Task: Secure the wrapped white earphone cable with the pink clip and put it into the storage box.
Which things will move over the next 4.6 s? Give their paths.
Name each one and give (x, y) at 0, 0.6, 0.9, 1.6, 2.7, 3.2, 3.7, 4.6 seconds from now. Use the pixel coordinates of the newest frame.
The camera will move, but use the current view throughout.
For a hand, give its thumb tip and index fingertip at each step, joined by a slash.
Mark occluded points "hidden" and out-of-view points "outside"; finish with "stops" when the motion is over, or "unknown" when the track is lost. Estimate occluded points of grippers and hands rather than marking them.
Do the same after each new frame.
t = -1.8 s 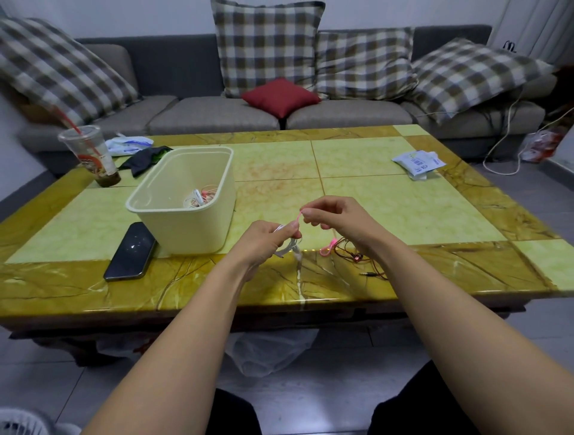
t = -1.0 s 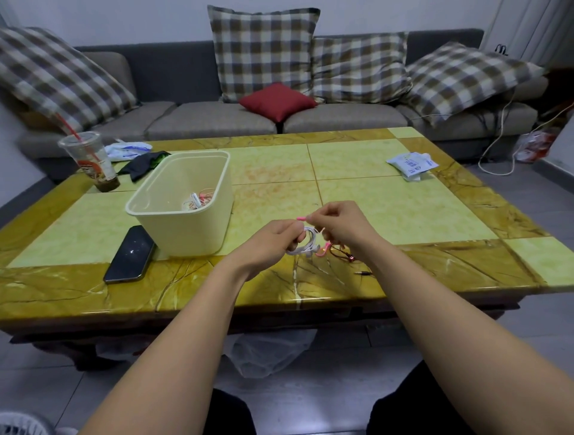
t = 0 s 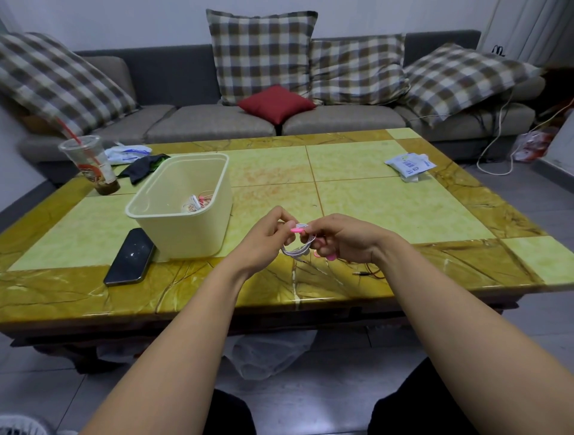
white coiled earphones: (298, 242) (297, 246) (296, 242) (287, 234) (305, 234) (309, 232) (302, 237) (305, 239)
pink cable clip: (298, 231) (289, 217) (287, 217) (285, 215) (300, 212) (305, 207) (301, 216) (304, 213)
left hand: (293, 220)/(296, 228) (297, 215)/(295, 225) (295, 215)/(294, 223) (286, 206)/(288, 213) (301, 206)/(308, 212) (302, 210)/(311, 217) (299, 213)/(301, 222) (304, 212)/(303, 221)
right hand: (303, 232)/(302, 243) (299, 232)/(297, 242) (298, 238)/(296, 237) (299, 223)/(293, 223) (300, 217)/(305, 215) (308, 208)/(313, 203) (305, 214)/(304, 209) (305, 215)/(299, 208)

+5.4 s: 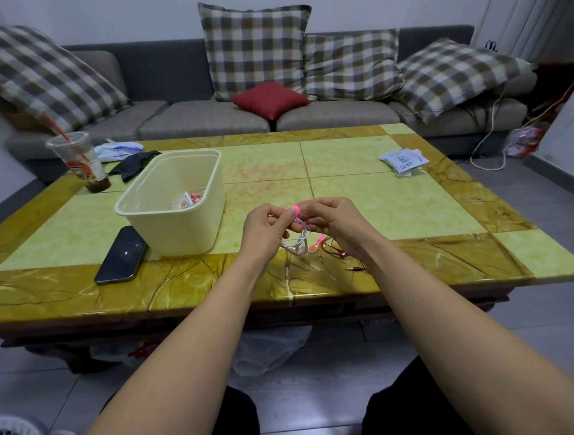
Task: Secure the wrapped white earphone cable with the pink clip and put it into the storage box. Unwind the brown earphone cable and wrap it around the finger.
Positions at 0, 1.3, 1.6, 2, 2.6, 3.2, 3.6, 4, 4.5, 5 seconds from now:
white coiled earphones: (297, 239) (182, 200) (182, 200) (182, 200) (182, 200) hidden hidden hidden hidden hidden
pink cable clip: (317, 245) (317, 245) (317, 245) (320, 239) (275, 212) (252, 223) stops
brown earphones: (339, 252) (339, 252) (339, 252) (345, 241) (358, 230) (356, 238) (345, 232) (344, 234) (338, 229) (327, 239)
left hand: (296, 207)/(292, 216) (188, 172)/(186, 173) (236, 171)/(244, 172) (322, 247)/(318, 236) (280, 216)/(267, 209) (324, 227)/(329, 226) (324, 229)/(326, 224) (358, 268)/(351, 264) (273, 220)/(275, 225) (306, 219)/(314, 230)
right hand: (300, 212)/(295, 211) (214, 190)/(211, 193) (278, 206)/(268, 209) (333, 245)/(332, 234) (353, 210)/(353, 209) (344, 223)/(335, 214) (361, 278)/(361, 269) (358, 265)/(355, 261) (361, 228)/(363, 231) (318, 224)/(327, 242)

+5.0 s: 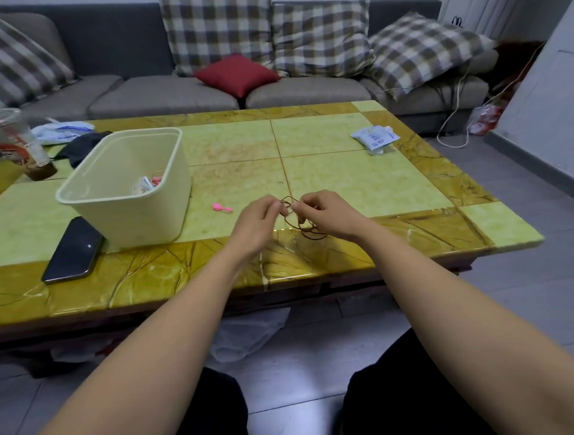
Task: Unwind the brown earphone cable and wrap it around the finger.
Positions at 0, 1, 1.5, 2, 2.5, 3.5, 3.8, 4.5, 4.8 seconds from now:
brown earphones: (300, 220) (288, 207) (288, 209) (296, 213) (274, 209) (289, 201) (291, 200) (300, 203) (302, 193)
left hand: (277, 200)/(287, 211) (244, 203)/(240, 184) (274, 206)/(266, 179) (288, 205)/(289, 187) (245, 208)/(236, 188) (271, 197)/(282, 202) (277, 203)/(282, 220) (278, 205)/(286, 224) (286, 202)/(290, 222)
right hand: (290, 205)/(300, 223) (304, 205)/(305, 220) (299, 210)/(300, 225) (296, 208)/(298, 223) (312, 194)/(308, 207) (303, 203)/(297, 177) (326, 180)/(317, 192) (335, 190)/(331, 174) (316, 190)/(311, 191)

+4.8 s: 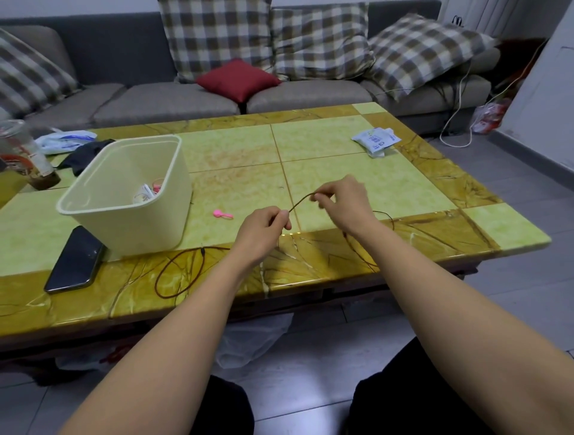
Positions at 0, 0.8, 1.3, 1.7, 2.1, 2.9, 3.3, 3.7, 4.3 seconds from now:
brown earphones: (300, 201) (290, 215) (298, 198) (290, 205) (302, 185) (308, 198) (315, 219) (315, 226) (306, 231)
left hand: (285, 208)/(290, 228) (285, 207)/(291, 225) (280, 206)/(286, 223) (282, 206)/(288, 224) (268, 203)/(278, 219) (290, 202)/(290, 214) (259, 186)/(268, 182) (287, 200)/(303, 215) (280, 205)/(296, 219)
right hand: (316, 195)/(311, 196) (290, 212)/(280, 205) (303, 202)/(295, 183) (298, 200)/(295, 200) (326, 180)/(318, 182) (319, 190)/(315, 198) (283, 215)/(287, 235) (305, 183)/(300, 197) (300, 194)/(297, 207)

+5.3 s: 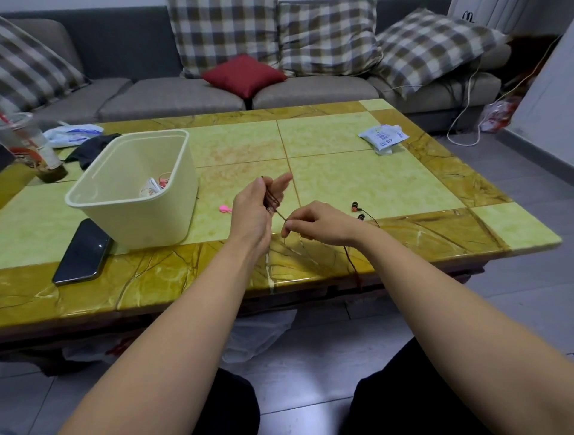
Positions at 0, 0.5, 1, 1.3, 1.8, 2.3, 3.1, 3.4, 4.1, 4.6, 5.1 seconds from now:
brown earphones: (276, 205) (273, 199) (291, 201) (301, 191) (296, 190) (277, 189) (282, 197) (286, 197) (288, 205) (293, 198) (284, 217)
left hand: (261, 180)/(277, 183) (258, 177)/(273, 181) (270, 201)/(270, 214) (270, 196)/(265, 208) (260, 191)/(256, 196) (248, 186)/(245, 191) (273, 192)/(267, 196) (268, 192)/(261, 197) (275, 200)/(268, 211) (284, 186)/(286, 203) (281, 204)/(286, 225)
right hand: (287, 223)/(286, 238) (292, 209)/(289, 222) (316, 183)/(336, 197) (366, 159)/(374, 177) (362, 170)/(370, 191) (299, 199)/(298, 208) (286, 202)/(284, 197) (310, 195)/(310, 209) (290, 197)/(284, 175) (314, 181)/(315, 196) (293, 194)/(297, 210)

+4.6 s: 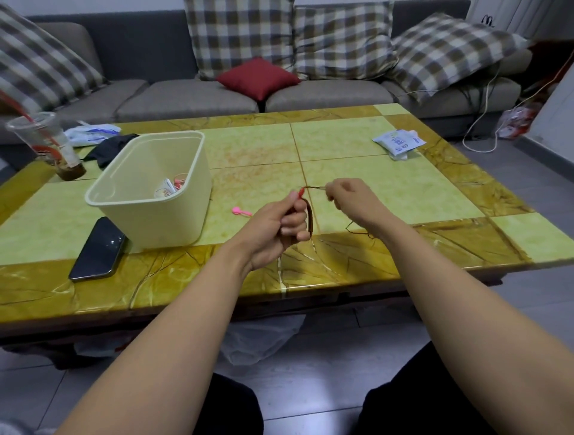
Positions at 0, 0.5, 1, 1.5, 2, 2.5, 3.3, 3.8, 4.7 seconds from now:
brown earphones: (309, 203) (299, 221) (280, 206) (281, 218) (304, 219) (284, 205) (303, 216) (296, 226) (289, 225)
left hand: (300, 190)/(302, 208) (296, 208)/(300, 230) (273, 188)/(288, 196) (261, 190)/(276, 196) (291, 193)/(301, 206) (280, 190)/(294, 197) (297, 208)/(302, 225) (293, 199)/(291, 223) (286, 195)/(288, 223)
right hand: (329, 186)/(330, 202) (309, 199)/(312, 215) (292, 224)/(289, 234) (296, 231)/(295, 231) (303, 195)/(287, 206) (292, 229)/(289, 237) (302, 218)/(292, 207) (296, 211)/(298, 218) (291, 211)/(285, 220)

